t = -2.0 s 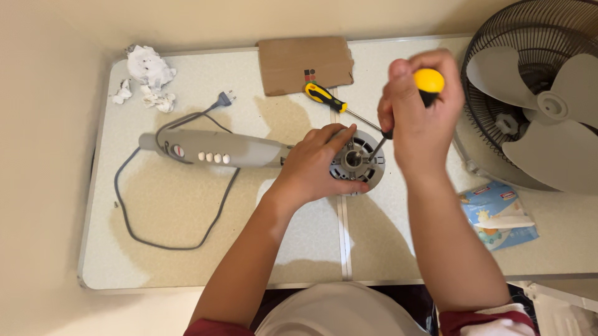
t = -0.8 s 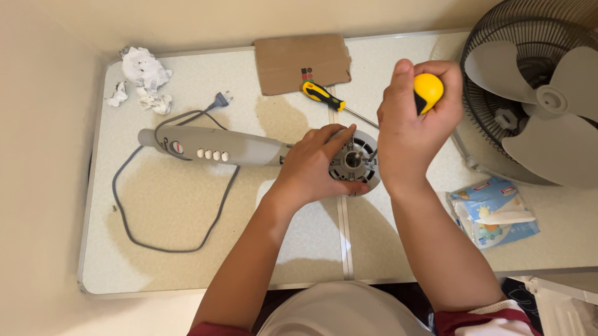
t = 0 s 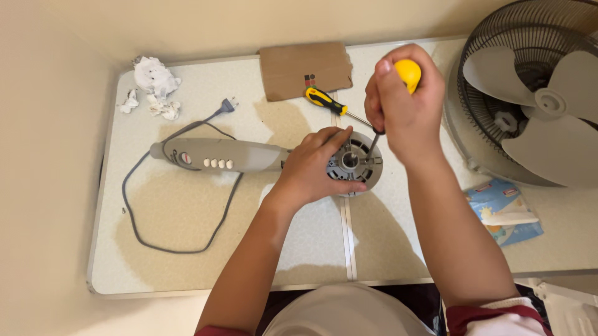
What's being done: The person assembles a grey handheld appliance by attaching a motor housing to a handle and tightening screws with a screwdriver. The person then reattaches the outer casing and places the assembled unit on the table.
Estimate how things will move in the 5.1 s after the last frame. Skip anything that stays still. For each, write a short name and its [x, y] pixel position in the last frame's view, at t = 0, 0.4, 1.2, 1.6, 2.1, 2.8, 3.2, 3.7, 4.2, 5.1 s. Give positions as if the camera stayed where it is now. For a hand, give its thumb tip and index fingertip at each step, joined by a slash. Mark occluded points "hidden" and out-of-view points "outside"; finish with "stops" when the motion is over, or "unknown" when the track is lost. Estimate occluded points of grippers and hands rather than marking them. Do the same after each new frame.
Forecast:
large black and yellow screwdriver: [392, 105] [406, 108] [409, 149] [400, 189] [408, 172] [407, 144] [399, 121] [310, 143] [221, 185] [212, 201]
small metal screw: [123, 210] [123, 210] [123, 210] [123, 210] [123, 210] [123, 210] [123, 210] [123, 210] [123, 210] [141, 209]
left hand: [362, 192]/[349, 128] [363, 195]/[351, 129] [360, 188]/[346, 125] [362, 183]/[344, 128] [361, 186]/[340, 135] [356, 195]/[332, 136] [343, 176]/[327, 138] [308, 178]/[305, 151] [244, 201]/[230, 185] [139, 211]/[137, 208]
right hand: [383, 61]/[385, 72] [396, 63]/[402, 72] [380, 157]/[377, 125] [378, 194]/[366, 156] [377, 179]/[385, 145] [397, 159]/[404, 145] [388, 164]/[408, 168] [312, 193]/[328, 205] [227, 214]/[231, 182] [214, 219]/[204, 189]

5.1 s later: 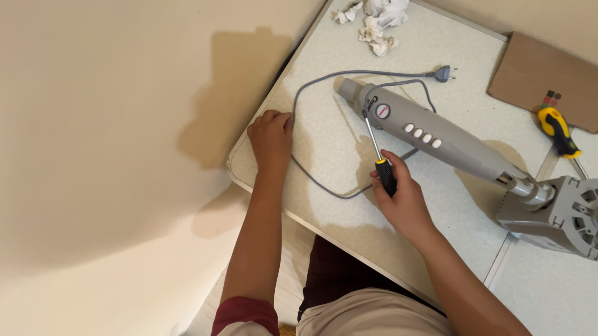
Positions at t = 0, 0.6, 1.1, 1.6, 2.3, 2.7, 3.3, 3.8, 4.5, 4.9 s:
large black and yellow screwdriver: [381, 162] [419, 176] [548, 215] outside outside outside outside outside outside outside
small metal screw: [315, 125] [331, 134] [494, 201] [591, 222] [580, 215] [578, 217] [571, 219] [568, 218] [562, 220] [561, 219]
left hand: [289, 121]/[289, 117] [328, 140]/[325, 133] [485, 205]/[489, 194] [572, 226]/[584, 216] [565, 216]/[577, 210] [558, 220]/[577, 214] [559, 225]/[587, 206] [553, 227]/[567, 219] [540, 226]/[563, 206] [540, 226]/[562, 205]
right hand: [371, 179]/[380, 145] [405, 188]/[431, 161] [534, 240]/[567, 219] outside outside outside outside outside outside outside

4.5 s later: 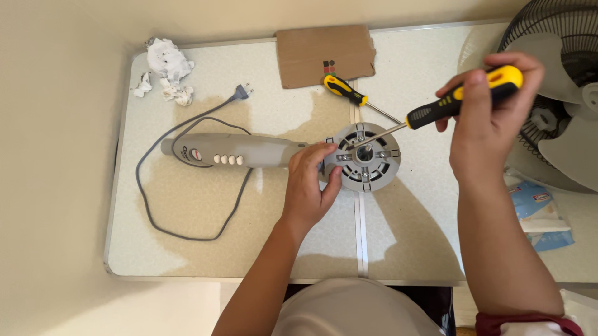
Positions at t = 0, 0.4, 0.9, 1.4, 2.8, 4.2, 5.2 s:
large black and yellow screwdriver: [431, 114] [417, 112] [413, 114] [390, 120] [350, 115] [354, 115] [354, 119]
right hand: [478, 71]/[492, 70] [450, 71]/[467, 67] [439, 74]/[461, 64] [375, 105]/[409, 67] [345, 123]/[342, 70] [343, 119]/[346, 69] [361, 115]/[349, 74]

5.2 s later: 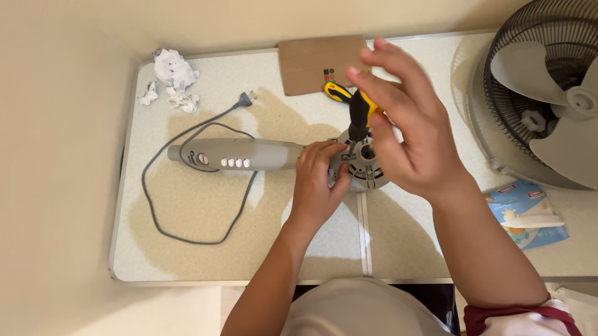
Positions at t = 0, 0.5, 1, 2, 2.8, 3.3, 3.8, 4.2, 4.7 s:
large black and yellow screwdriver: [360, 121] [356, 119] [360, 118] [358, 118] [360, 120] [359, 114] [362, 104] stops
left hand: [345, 167]/[341, 146] [345, 169]/[343, 148] [344, 169]/[342, 149] [368, 198]/[337, 133] stops
right hand: [366, 117]/[355, 78] [359, 123]/[353, 79] [352, 124]/[354, 77] [356, 129]/[356, 74] [367, 127]/[353, 81] [353, 117]/[365, 72] [337, 92]/[345, 82] [332, 93]/[337, 74] [336, 81]/[349, 95]

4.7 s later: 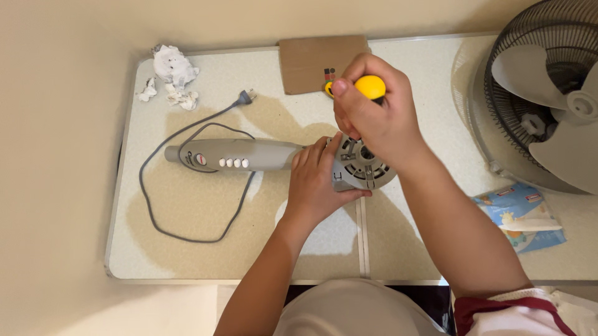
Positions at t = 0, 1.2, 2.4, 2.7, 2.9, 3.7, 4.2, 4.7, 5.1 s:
left hand: [368, 198]/[336, 134] [368, 199]/[336, 135] [367, 197]/[335, 134] [368, 195]/[335, 133] [368, 194]/[336, 133] [362, 195]/[333, 130] [353, 190]/[335, 132] stops
right hand: [339, 82]/[350, 96] [355, 79]/[359, 93] [343, 102]/[358, 64] [340, 121]/[342, 64] [354, 129]/[342, 71] [345, 106]/[365, 52] [351, 116]/[361, 61] [345, 117]/[360, 64] [359, 108]/[385, 51]

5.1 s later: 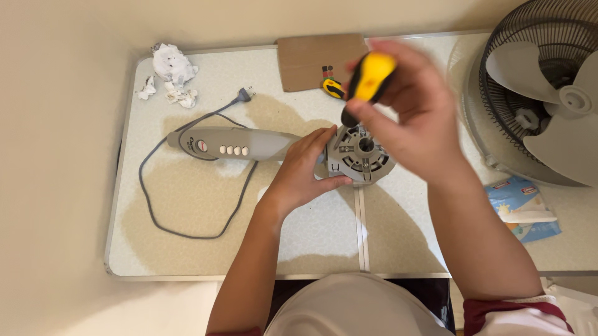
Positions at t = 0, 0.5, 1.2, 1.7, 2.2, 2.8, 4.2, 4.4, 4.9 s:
large black and yellow screwdriver: [359, 100] [487, 85] [411, 141] [419, 153] stops
left hand: [349, 184]/[334, 126] [349, 186]/[347, 147] [298, 162]/[301, 129] [292, 156]/[293, 140] [295, 157]/[293, 140] [297, 158]/[295, 142] [295, 156]/[289, 134] [290, 158]/[290, 136] [291, 159]/[292, 137]
right hand: [355, 99]/[380, 41] [475, 77]/[529, 37] [397, 139]/[403, 114] [399, 160]/[400, 147] [388, 176]/[400, 157] [352, 186]/[387, 157] [377, 172]/[397, 135] [390, 164]/[391, 147] [395, 161]/[396, 149]

